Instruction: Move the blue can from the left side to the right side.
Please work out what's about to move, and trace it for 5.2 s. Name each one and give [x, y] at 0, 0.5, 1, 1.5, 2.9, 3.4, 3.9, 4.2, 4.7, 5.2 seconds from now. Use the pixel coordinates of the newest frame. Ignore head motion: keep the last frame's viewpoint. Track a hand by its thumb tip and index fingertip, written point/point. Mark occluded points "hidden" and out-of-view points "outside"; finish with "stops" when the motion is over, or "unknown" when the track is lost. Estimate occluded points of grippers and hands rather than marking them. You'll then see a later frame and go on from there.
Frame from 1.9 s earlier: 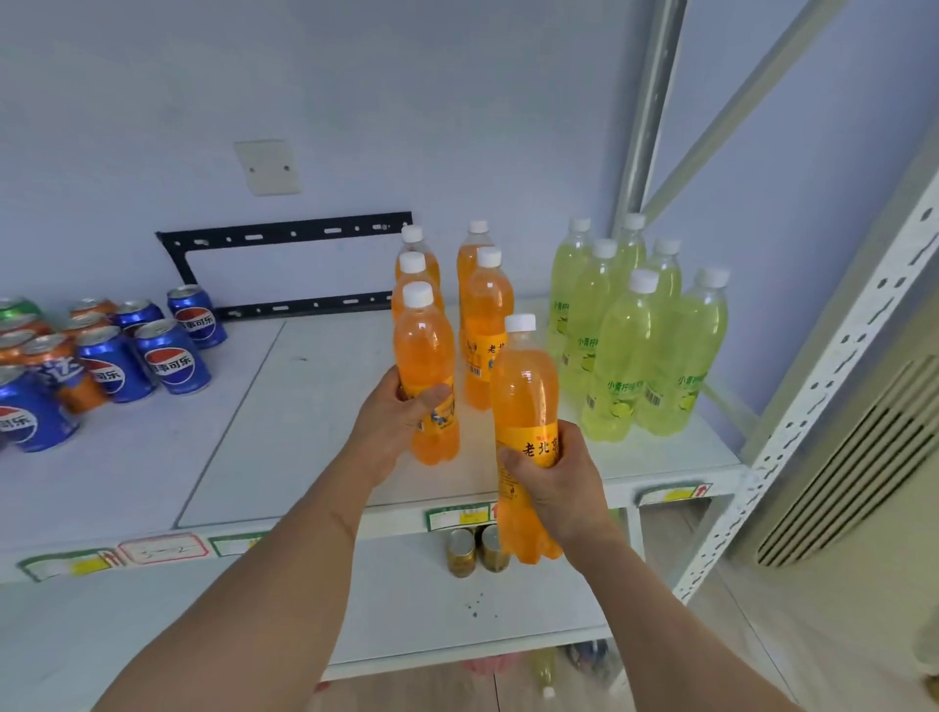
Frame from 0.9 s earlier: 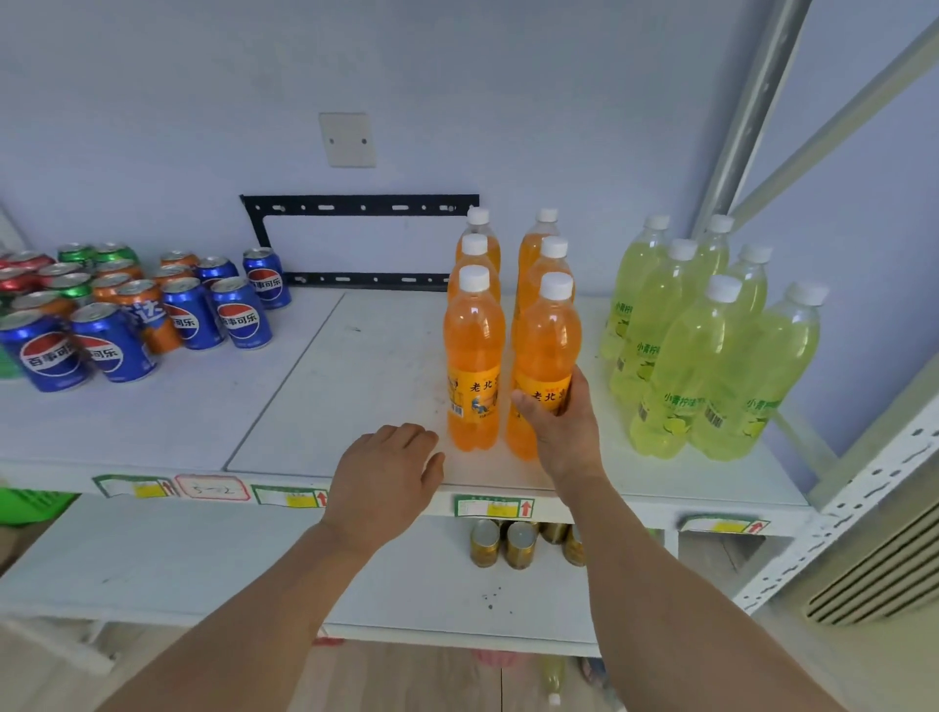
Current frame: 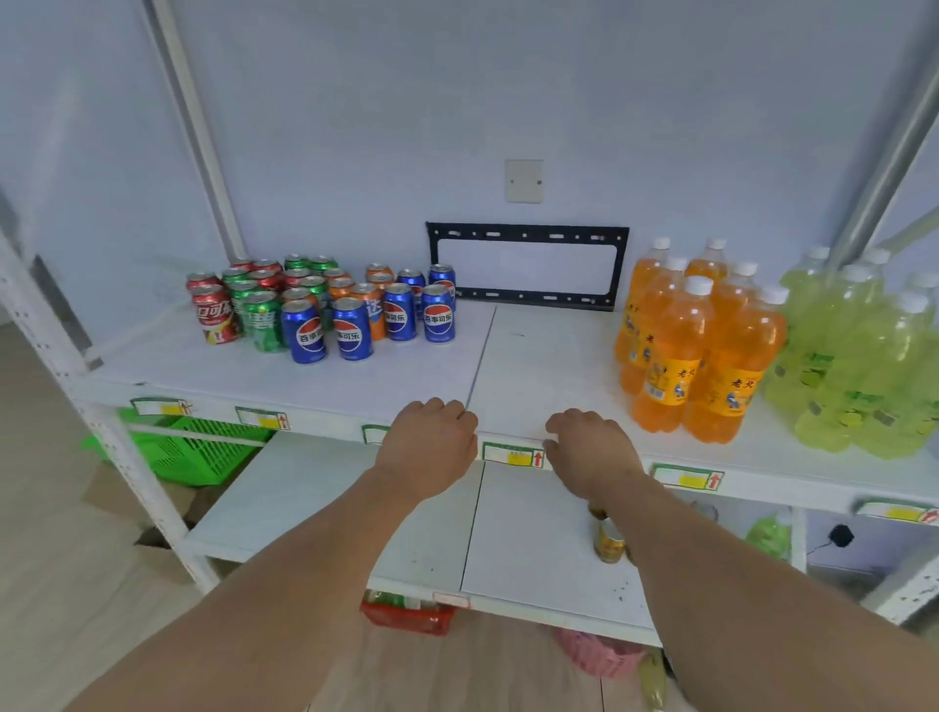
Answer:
blue Pepsi can: [399, 311] [399, 311] [399, 311] [405, 315] [492, 310] [498, 311] [514, 320] stops
blue Pepsi can: [437, 313] [437, 313] [437, 313] [443, 315] [551, 320] stops
left hand: [462, 445]/[449, 444] [407, 351]/[400, 333] [406, 306]/[393, 275] [416, 314]/[406, 291] [506, 292]/[502, 300] [512, 296]/[500, 294] [530, 322]/[518, 300] [526, 326]/[503, 303] [429, 329]/[421, 320] [320, 316]/[293, 289]
right hand: [549, 433]/[551, 428] [450, 356]/[461, 342] [431, 315]/[465, 294] [428, 318]/[452, 307] [535, 319]/[565, 310] [538, 335]/[567, 326] [555, 362]/[565, 351] [552, 365]/[561, 353] [473, 357]/[480, 345] [356, 327]/[378, 304]

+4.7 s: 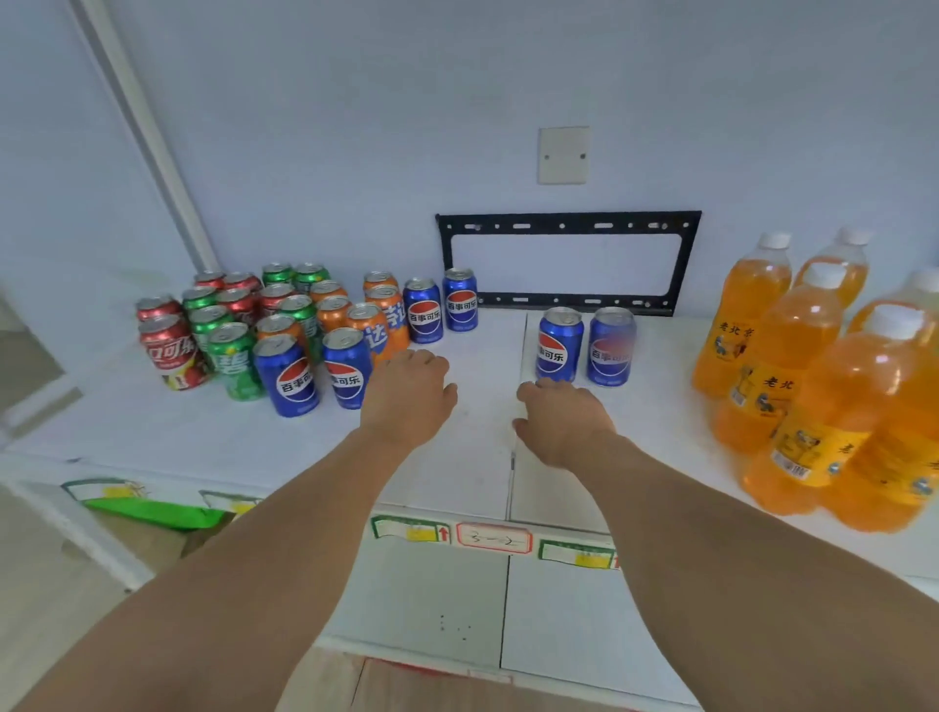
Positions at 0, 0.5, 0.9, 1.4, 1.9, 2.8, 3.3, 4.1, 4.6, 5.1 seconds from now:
blue Pepsi can: [286, 374] [286, 374] [285, 374] [350, 398] [492, 424] [541, 410] [557, 389] [562, 380] stops
blue Pepsi can: [348, 367] [348, 367] [356, 368] [439, 385] [593, 411] [625, 382] stops
left hand: [455, 374]/[442, 358] [305, 358]/[266, 322] [312, 368]/[293, 351] [355, 367]/[362, 367] [513, 406]/[500, 393] [568, 410]/[543, 376] [582, 402]/[557, 363] [404, 342]/[401, 323] [423, 293]/[409, 273] [440, 312]/[427, 290]
right hand: [518, 413]/[524, 391] [354, 375]/[381, 337] [325, 368]/[374, 349] [426, 370]/[457, 374] [561, 395]/[609, 384] [627, 443]/[657, 422] [603, 467]/[601, 453] [444, 369]/[450, 359] [452, 281]/[488, 284] [444, 283]/[465, 285]

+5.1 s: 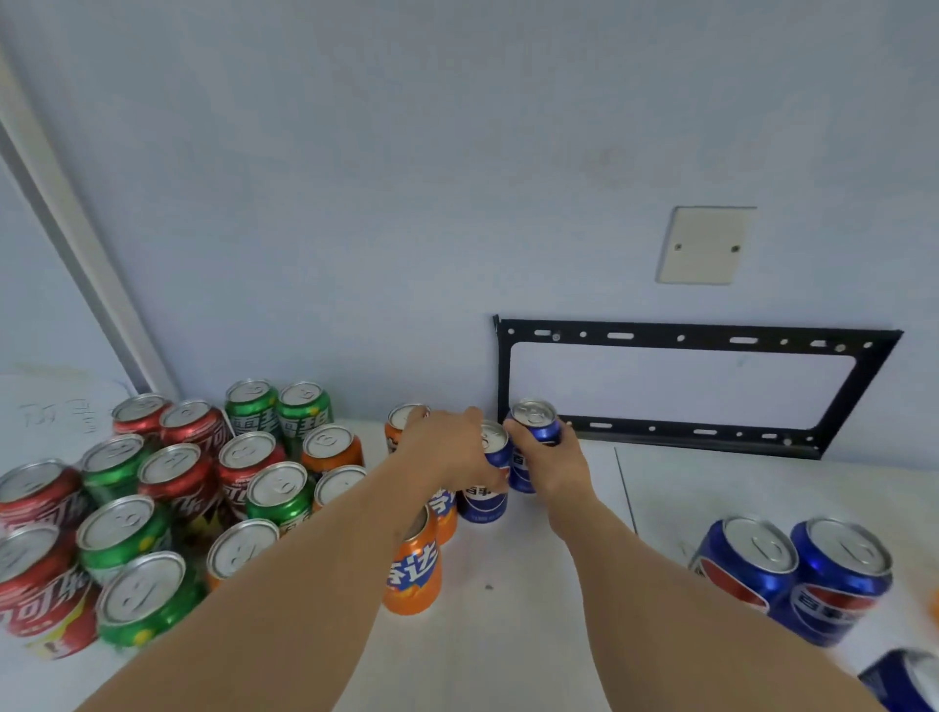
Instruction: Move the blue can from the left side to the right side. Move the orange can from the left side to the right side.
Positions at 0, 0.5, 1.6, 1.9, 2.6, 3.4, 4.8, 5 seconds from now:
blue Pepsi can: [486, 474] [499, 527] outside outside outside outside stops
blue Pepsi can: [533, 442] [571, 460] outside outside outside stops
orange Fanta can: [339, 486] [339, 486] [339, 486] [339, 486] [339, 486] [339, 486] [356, 519] [361, 519]
left hand: [506, 480]/[477, 432] [519, 542]/[518, 472] outside outside outside outside [338, 540]/[356, 442] [346, 538]/[365, 452]
right hand: [506, 425]/[533, 421] [572, 407]/[587, 435] outside outside outside outside [355, 576]/[420, 507] [359, 581]/[432, 513]

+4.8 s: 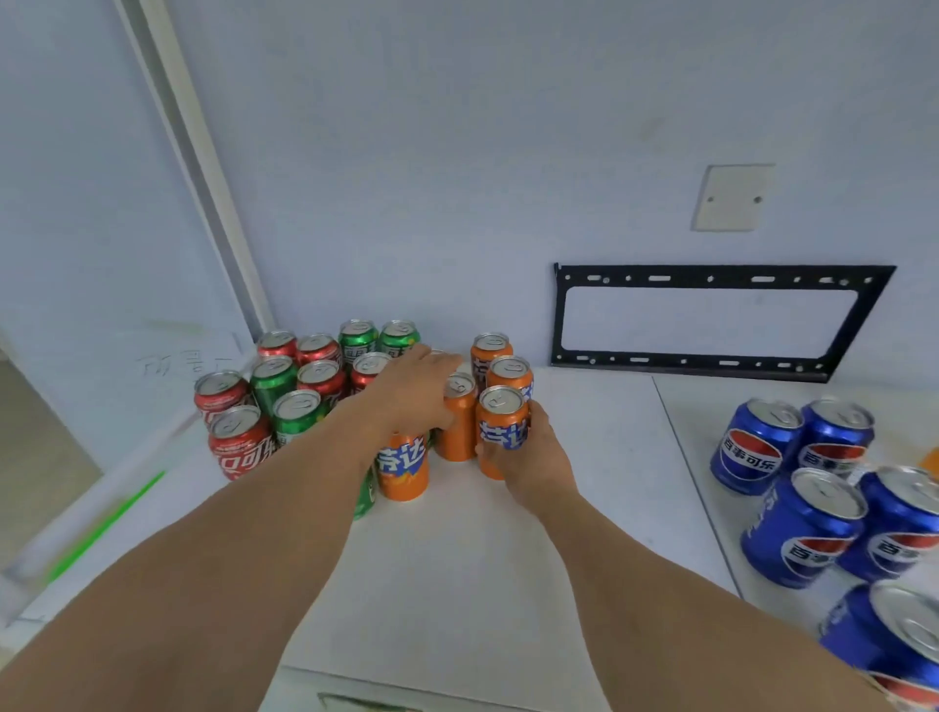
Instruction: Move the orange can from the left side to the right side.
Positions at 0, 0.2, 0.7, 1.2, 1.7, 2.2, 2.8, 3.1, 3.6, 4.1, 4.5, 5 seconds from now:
orange Fanta can: [456, 417] [458, 419] [501, 401] [554, 432] [542, 437] [562, 433] [561, 417] stops
orange Fanta can: [502, 430] [502, 434] [594, 442] [644, 439] [631, 429] [631, 418] stops
orange Fanta can: [490, 352] [490, 352] [490, 352] [490, 352] [490, 352] [490, 352] [490, 352] [490, 352] [490, 352] [488, 360] [485, 327] [541, 329]
orange Fanta can: [511, 376] [511, 376] [511, 376] [511, 376] [511, 376] [511, 376] [511, 376] [511, 376] [511, 376] [506, 399] [520, 346] [577, 421]
left hand: [454, 421]/[457, 356] [456, 424]/[461, 366] [517, 393]/[504, 351] [562, 394]/[544, 381] [573, 412]/[547, 388] [599, 438]/[574, 399] [575, 420]/[542, 374] [513, 394]/[501, 385] [495, 329]/[474, 304] [508, 358]/[491, 344] [503, 296]/[495, 300] [532, 279]/[537, 299]
right hand: [471, 443]/[510, 402] [472, 449]/[517, 410] [562, 439]/[611, 422] [607, 430]/[663, 413] [599, 430]/[650, 403] [621, 519]/[633, 508] [604, 521]/[609, 498] [554, 453]/[559, 457] [493, 392]/[526, 365] [493, 399]/[520, 369] [505, 344]/[534, 320] [555, 398]/[592, 372]

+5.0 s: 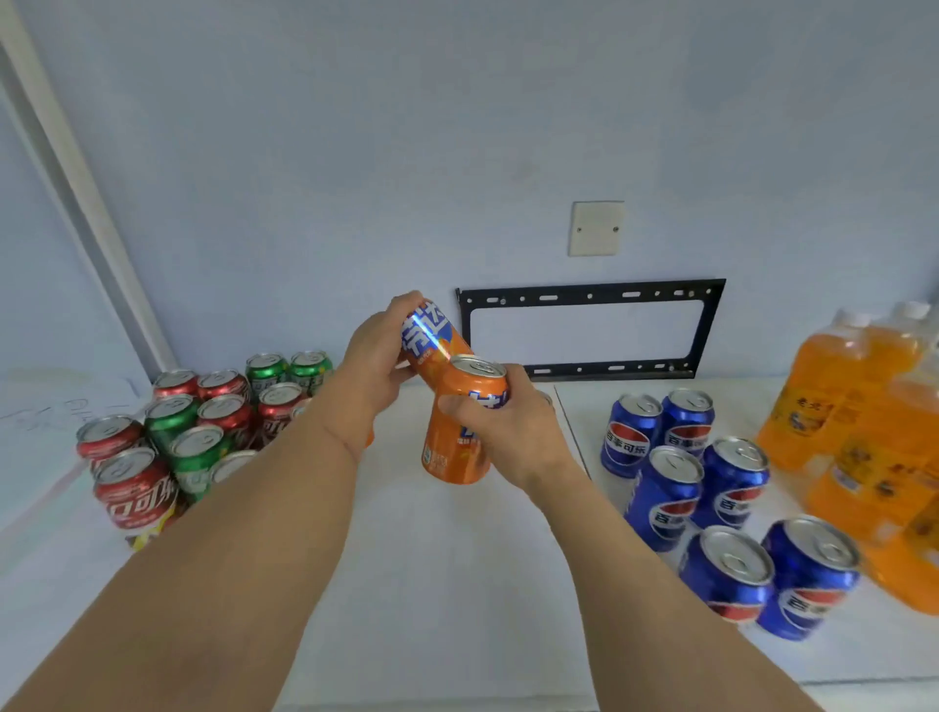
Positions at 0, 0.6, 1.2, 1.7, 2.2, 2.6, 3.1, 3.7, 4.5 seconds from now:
orange Fanta can: [433, 342] [459, 471] [468, 484] [469, 471] stops
orange Fanta can: [465, 420] [534, 535] [542, 542] [535, 508] [532, 478] stops
orange Fanta can: [346, 406] [346, 406] [346, 406] [346, 406] [346, 406] [346, 406] [346, 406] [341, 399] [368, 376]
left hand: [423, 299]/[431, 317] [482, 413]/[447, 425] [498, 459]/[466, 431] [457, 474]/[446, 463] [429, 495]/[420, 483] [305, 548]/[302, 537] [318, 467]/[277, 425] [332, 465]/[295, 443] [331, 463]/[304, 431]
right hand: [439, 400]/[472, 376] [506, 509]/[547, 463] [515, 524]/[556, 475] [505, 500]/[545, 457] [505, 505]/[558, 470] [419, 580]/[444, 550] [314, 406]/[360, 393] [323, 381]/[348, 376] [342, 363]/[378, 355]

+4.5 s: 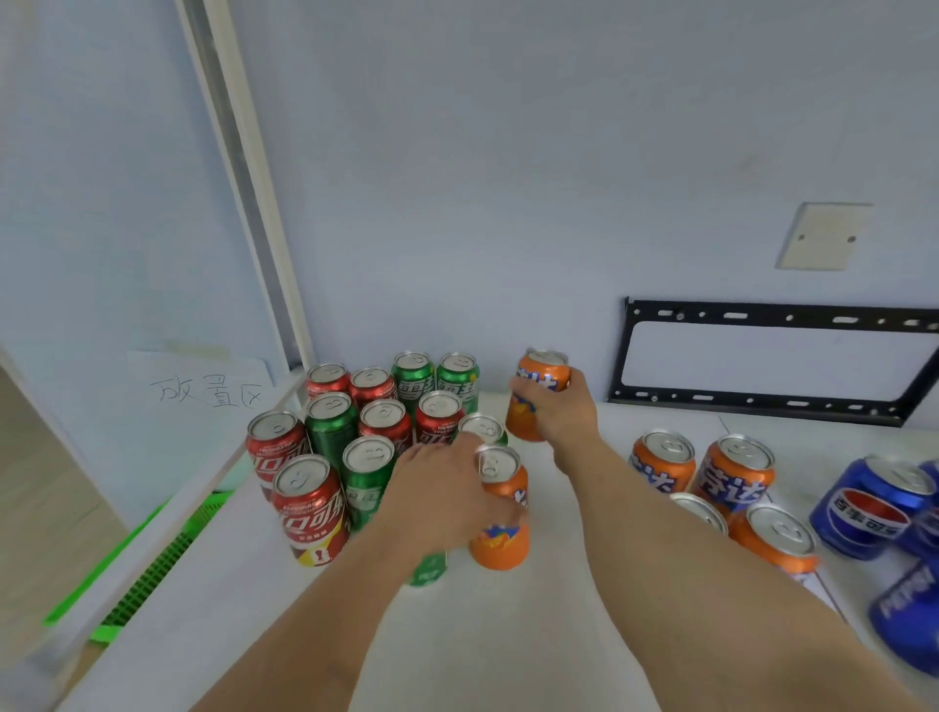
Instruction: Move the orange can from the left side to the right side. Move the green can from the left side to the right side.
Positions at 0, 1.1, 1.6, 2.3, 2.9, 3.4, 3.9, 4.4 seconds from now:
orange Fanta can: [499, 508] outside [738, 699] [721, 666] stops
orange Fanta can: [537, 395] outside outside outside [836, 685] stops
green Sprite can: [427, 567] [427, 567] [427, 567] [427, 567] [427, 567] [427, 567] [427, 567] [422, 519]
green Sprite can: [481, 432] [481, 432] [481, 432] [481, 432] [481, 432] [481, 432] [481, 432] [482, 454]
left hand: [531, 509]/[487, 459] [739, 676]/[654, 613] outside/[722, 597] outside outside outside [398, 636]/[386, 618] [442, 528]/[406, 471]
right hand: [511, 379]/[543, 370] outside outside outside/[868, 646] outside outside [488, 628]/[499, 592] [458, 460]/[514, 425]

